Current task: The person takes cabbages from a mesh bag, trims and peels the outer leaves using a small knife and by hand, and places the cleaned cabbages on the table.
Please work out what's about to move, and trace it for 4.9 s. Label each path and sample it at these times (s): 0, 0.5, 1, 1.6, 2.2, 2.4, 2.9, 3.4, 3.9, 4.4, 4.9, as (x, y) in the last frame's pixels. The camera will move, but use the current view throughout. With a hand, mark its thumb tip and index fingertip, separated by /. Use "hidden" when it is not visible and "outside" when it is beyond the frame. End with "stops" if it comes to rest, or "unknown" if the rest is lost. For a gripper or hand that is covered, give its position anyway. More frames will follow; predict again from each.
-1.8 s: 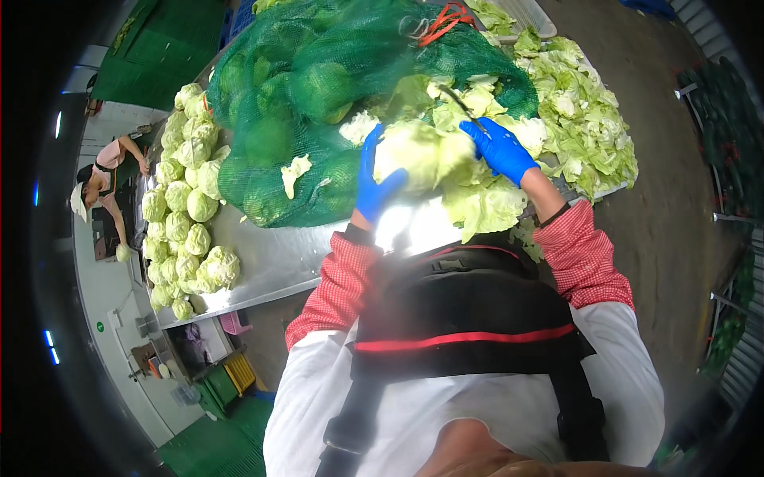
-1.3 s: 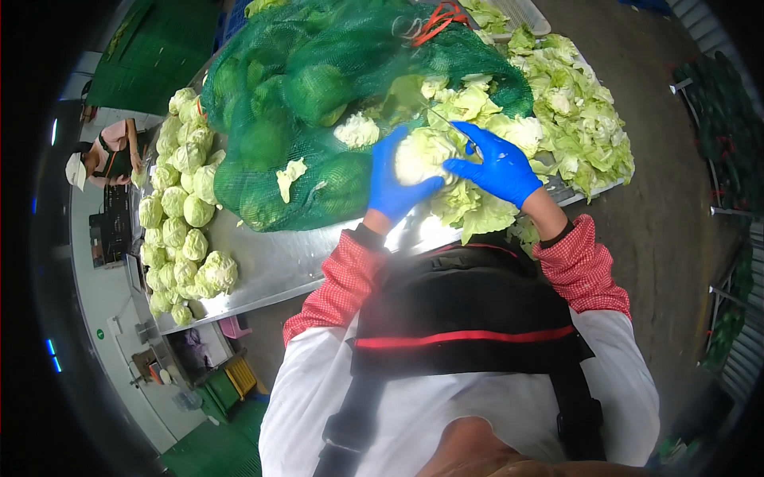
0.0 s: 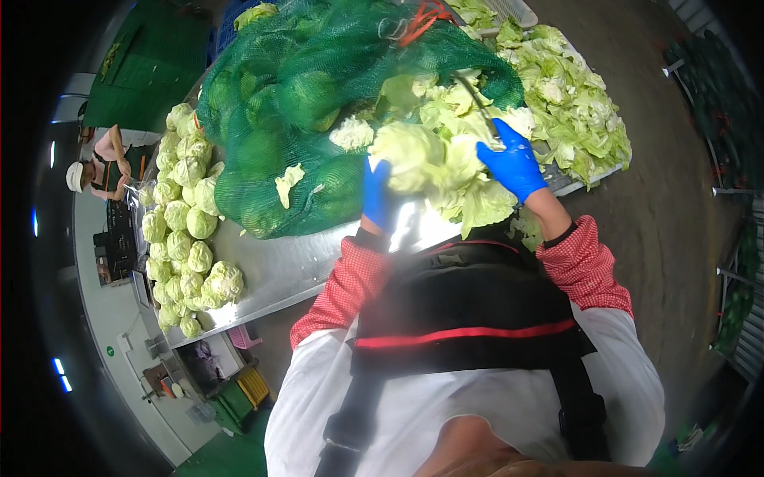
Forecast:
pale green cabbage: (406, 157) (408, 144) (413, 152) (438, 160) (444, 161) (447, 167) (386, 145) (405, 143) (407, 142) (412, 133) (414, 138)
small knife: (477, 103) (471, 127) (452, 126) hidden hidden hidden hidden (441, 127) (464, 117) (483, 110) (499, 104)
left hand: (387, 161)/(396, 145) (378, 141)/(412, 130) (370, 136)/(413, 128) (457, 177)/(412, 143) (464, 179)/(422, 140) (462, 189)/(427, 145) (358, 153)/(387, 141) (384, 148)/(392, 130) (380, 142)/(405, 132) (378, 133)/(411, 117) (418, 140)/(416, 125)
right hand: (477, 145)/(486, 123) (454, 126)/(458, 118) (435, 151)/(445, 116) (472, 162)/(476, 160) (465, 156)/(475, 148) (463, 144)/(472, 130) (471, 143)/(481, 124) (425, 162)/(438, 121) (457, 141)/(470, 101) (451, 142)/(473, 95) (483, 123)/(491, 111)

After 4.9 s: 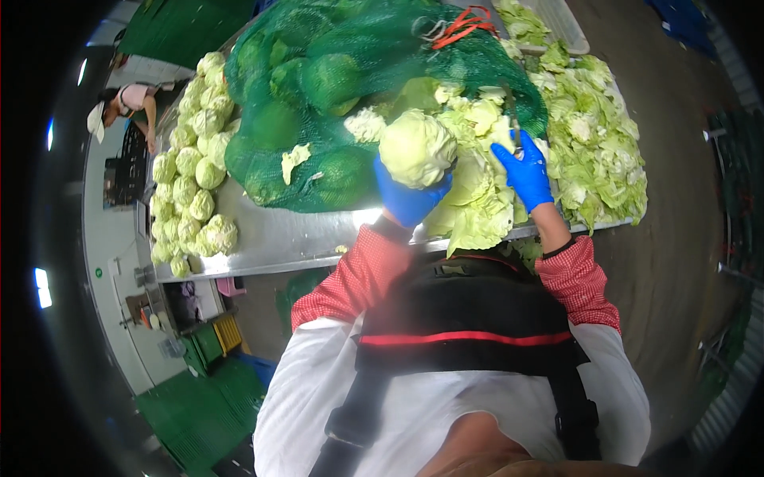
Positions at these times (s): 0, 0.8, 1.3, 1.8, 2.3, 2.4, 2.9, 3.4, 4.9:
pale green cabbage: (417, 149) (213, 189) hidden hidden hidden hidden hidden hidden hidden
leafy green cabbage: (345, 176) (345, 176) (345, 176) (345, 176) (345, 176) (345, 176) (354, 167) (364, 155) (367, 176)
small knife: (516, 131) (349, 99) (359, 132) (468, 138) (395, 138) (366, 139) (399, 146) (423, 157) hidden
green mesh bag: (343, 89) (343, 89) (343, 89) (328, 86) (325, 83) (322, 88) (315, 107) stops
left hand: (418, 154)/(423, 136) (195, 204)/(210, 179) (172, 214)/(185, 202) (371, 136)/(371, 111) (334, 206)/(330, 203) (327, 202)/(326, 196) (343, 171)/(361, 168) (375, 176)/(359, 136) (383, 198)/(364, 162)
right hand: (492, 148)/(506, 136) (347, 134)/(346, 128) (368, 133)/(365, 134) (449, 159)/(440, 156) (393, 168)/(397, 157) (372, 164)/(379, 158) (388, 170)/(415, 152) (412, 171)/(423, 163) (406, 169)/(424, 153)

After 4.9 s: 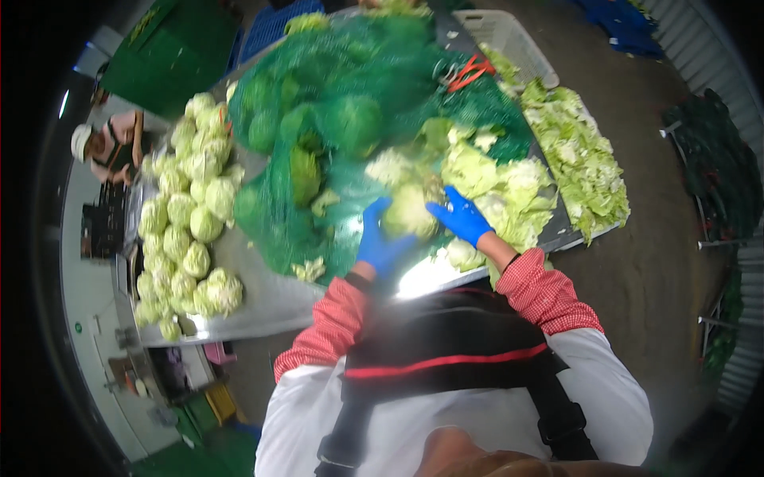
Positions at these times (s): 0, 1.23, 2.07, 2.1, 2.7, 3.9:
leafy green cabbage: (409, 212) (389, 228) (395, 223) (392, 221) (377, 215) (378, 214)
left hand: (419, 236)/(391, 203) (394, 244)/(381, 240) (400, 232)/(376, 198) (396, 230)/(370, 199) (379, 214)/(357, 190) (381, 223)/(360, 196)
right hand: (432, 207)/(443, 192) (402, 220)/(421, 192) (446, 198)/(452, 179) (447, 193)/(454, 175) (407, 204)/(425, 173) (445, 194)/(453, 187)

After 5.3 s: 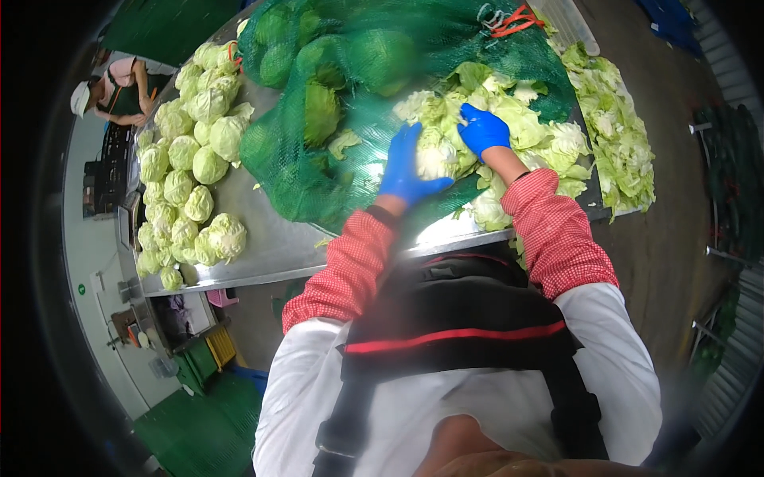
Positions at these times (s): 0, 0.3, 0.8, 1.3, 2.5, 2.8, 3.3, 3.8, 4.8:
leafy green cabbage: (434, 157) (404, 169) (431, 160) (428, 161) (418, 147) (416, 155) (407, 170) (403, 139) (373, 146)
small knife: hidden (449, 147) (423, 123) (425, 119) (428, 134) hidden hidden hidden hidden
left hand: (448, 182)/(416, 126) (400, 164)/(375, 157) (450, 180)/(417, 131) (448, 179)/(399, 144) (436, 165)/(395, 122) (433, 177)/(396, 130) (426, 190)/(385, 152) (415, 170)/(378, 121) (344, 148)/(357, 134)
right hand: (457, 123)/(462, 111) (446, 152)/(451, 140) (429, 167)/(448, 115) (429, 142)/(442, 124) (457, 152)/(458, 147) (433, 142)/(444, 130) (445, 139)/(448, 128) (415, 155)/(432, 108) (398, 168)/(405, 127)

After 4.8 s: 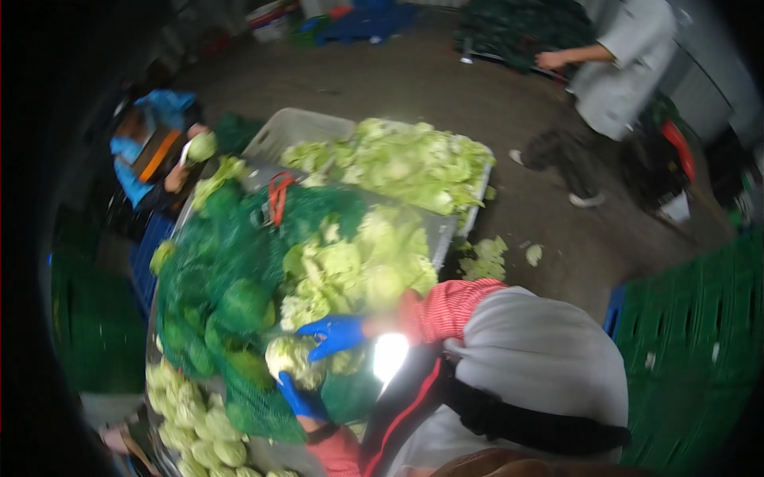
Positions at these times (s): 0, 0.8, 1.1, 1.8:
leafy green cabbage: (294, 360) (315, 339) (316, 335) (299, 366)
small knife: hidden (316, 330) (320, 314) hidden
left hand: (281, 376)/(283, 359) (328, 341)/(291, 341) (329, 334)/(293, 340) (292, 378)/(290, 362)
right hand: (313, 362)/(297, 332) (338, 329)/(338, 324) (333, 313)/(334, 309) (328, 302)/(331, 294)

